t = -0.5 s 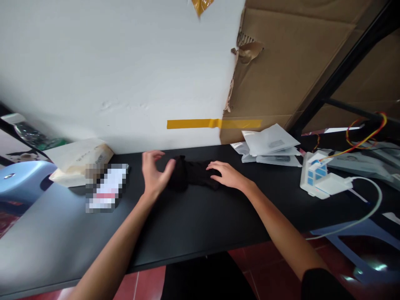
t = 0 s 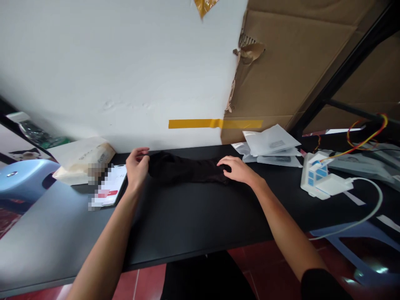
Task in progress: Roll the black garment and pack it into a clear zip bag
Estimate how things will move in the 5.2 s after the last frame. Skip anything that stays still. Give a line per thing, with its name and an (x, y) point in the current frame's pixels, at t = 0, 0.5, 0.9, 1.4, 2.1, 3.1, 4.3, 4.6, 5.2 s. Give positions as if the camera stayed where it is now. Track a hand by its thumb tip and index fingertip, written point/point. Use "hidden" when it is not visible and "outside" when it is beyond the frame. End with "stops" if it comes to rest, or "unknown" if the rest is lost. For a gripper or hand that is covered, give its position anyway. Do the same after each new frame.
black garment: (186, 169) (195, 169) (196, 179) (201, 184) (203, 206) (198, 191) (200, 171) (200, 173) (196, 177)
left hand: (149, 158)/(151, 150) (181, 171)/(179, 169) (181, 171)/(181, 163) (172, 159)/(173, 155) (190, 175)/(190, 167) (186, 182)/(190, 184) (180, 169)/(178, 172) (178, 176)/(177, 175) (181, 180)/(169, 178)
right hand: (224, 170)/(216, 167) (218, 165)/(218, 166) (223, 173)/(217, 165) (227, 154)/(226, 152) (214, 171)/(212, 165) (226, 171)/(226, 173) (228, 162)/(223, 160) (228, 167)/(222, 162) (189, 197)/(191, 170)

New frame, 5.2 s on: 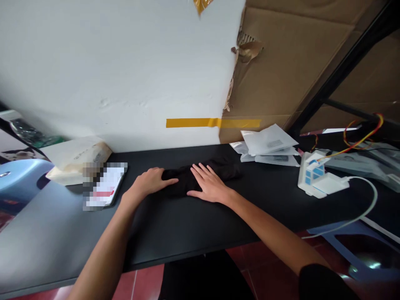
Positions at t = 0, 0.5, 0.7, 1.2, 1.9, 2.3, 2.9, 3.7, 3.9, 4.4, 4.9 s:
black garment: (194, 177) (205, 173) (203, 175) (185, 173) (199, 169) (196, 167) (197, 166) (190, 168) (188, 168) (181, 162) (181, 162)
frosted clear zip bag: (269, 140) (269, 140) (269, 140) (269, 140) (269, 140) (269, 140) (269, 140) (270, 139) (270, 139) (256, 142) (253, 142)
left hand: (179, 179)/(167, 178) (186, 168)/(182, 177) (194, 176)/(187, 184) (174, 170)/(171, 175) (203, 181)/(202, 165) (190, 171)/(196, 168) (198, 180)/(202, 168) (187, 177)/(191, 167) (186, 177)/(189, 167) (177, 168)/(179, 165) (176, 167)/(177, 167)
right hand: (187, 196)/(189, 169) (187, 191)/(186, 177) (183, 198)/(182, 178) (194, 182)/(200, 154) (188, 198)/(186, 171) (197, 187)/(199, 164) (193, 191)/(192, 167) (250, 148)/(247, 147) (248, 153)/(247, 146) (240, 151)/(235, 150) (235, 152)/(232, 152)

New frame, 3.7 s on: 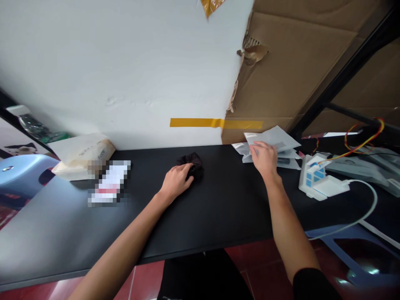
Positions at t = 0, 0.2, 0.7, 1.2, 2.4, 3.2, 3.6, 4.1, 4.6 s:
black garment: (193, 167) (191, 167) (184, 161) (183, 161) (195, 157) (201, 178) (205, 177) (207, 184) (207, 185)
frosted clear zip bag: (273, 140) (272, 140) (258, 143) (256, 143) (189, 186) (174, 181) (177, 173) (180, 173) (180, 176)
left hand: (190, 176)/(193, 166) (188, 176)/(191, 166) (179, 166)/(182, 164) (179, 166)/(180, 166) (186, 171)/(191, 160) (192, 176)/(193, 169) (192, 173)/(194, 170) (196, 177)/(202, 175) (199, 178)/(203, 172)
right hand: (252, 149)/(249, 148) (250, 154)/(249, 147) (242, 151)/(237, 151) (237, 152)/(234, 152) (205, 164)/(193, 163) (201, 177)/(199, 168) (200, 172)/(200, 168) (202, 165)/(199, 174) (200, 171)/(199, 175)

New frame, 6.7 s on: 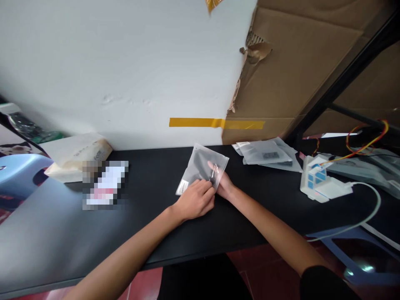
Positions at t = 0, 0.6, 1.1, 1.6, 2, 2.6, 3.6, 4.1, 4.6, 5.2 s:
black garment: (203, 175) (207, 175) (203, 176) (196, 171) (183, 165) (187, 168) (192, 170) (200, 166) (260, 153) (258, 154)
frosted clear zip bag: (203, 171) (206, 173) (204, 176) (197, 171) (183, 165) (187, 168) (192, 170) (201, 167) (262, 152) (260, 153)
left hand: (214, 196)/(211, 199) (215, 203)/(223, 186) (212, 198)/(224, 192) (207, 189)/(215, 185) (195, 176)/(200, 174) (197, 179)/(204, 177) (200, 181)/(206, 181) (201, 185)/(208, 182) stops
right hand: (207, 161)/(205, 168) (216, 154)/(207, 161) unknown

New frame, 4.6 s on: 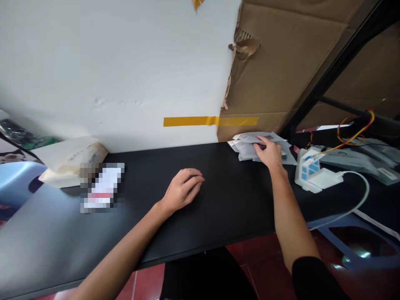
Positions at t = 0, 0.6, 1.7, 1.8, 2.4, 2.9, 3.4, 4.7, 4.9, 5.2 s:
black garment: (255, 148) (253, 149) (195, 158) (195, 158) (179, 163) (177, 164) (185, 158) (188, 159) stops
frosted clear zip bag: (256, 148) (254, 149) (195, 157) (195, 157) (178, 163) (175, 163) (187, 157) (189, 158) (188, 159) (188, 161)
left hand: (198, 184)/(205, 182) (199, 184)/(206, 180) (175, 166)/(177, 168) (174, 166)/(176, 167) (193, 175)/(193, 173) (195, 175)/(195, 174) (185, 168)/(184, 168) (187, 176)/(186, 181) (190, 177)/(189, 182) (190, 177)/(190, 182)
right hand: (256, 144)/(258, 134) (250, 150)/(239, 141) (219, 158)/(216, 160) (221, 158)/(217, 159) (202, 172)/(201, 175) (199, 173)/(199, 177) (212, 160)/(211, 163) (207, 169)/(203, 170) (203, 171)/(198, 170) (205, 167)/(201, 169)

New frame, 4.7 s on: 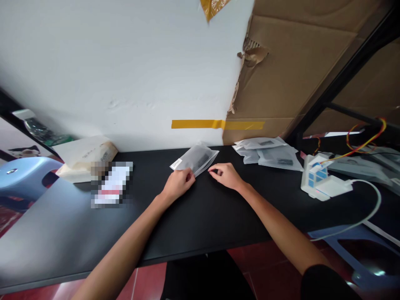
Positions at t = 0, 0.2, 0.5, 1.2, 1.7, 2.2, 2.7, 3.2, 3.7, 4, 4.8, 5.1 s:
black garment: (194, 160) (194, 161) (194, 162) (201, 169) (200, 177) (207, 177) (217, 160) (216, 184) stops
frosted clear zip bag: (195, 159) (194, 160) (194, 162) (199, 169) (199, 177) (204, 178) (183, 164) (186, 170) (189, 178) (191, 178) (236, 142) (269, 138)
left hand: (192, 176)/(191, 182) (196, 177)/(194, 183) (196, 178)/(196, 182) (188, 165)/(187, 173) (185, 162)/(187, 164) (192, 165)/(196, 163) (169, 153)/(171, 153) unknown
right hand: (212, 171)/(209, 172) (209, 172)/(204, 172) (211, 168)/(206, 171) (208, 166)/(209, 160) (206, 177)/(202, 163) (207, 170)/(207, 164) (217, 158)/(217, 157) (213, 165)/(212, 159) (212, 167)/(211, 170) (216, 164)/(214, 171) (256, 140)/(257, 146) (282, 139)/(282, 144)

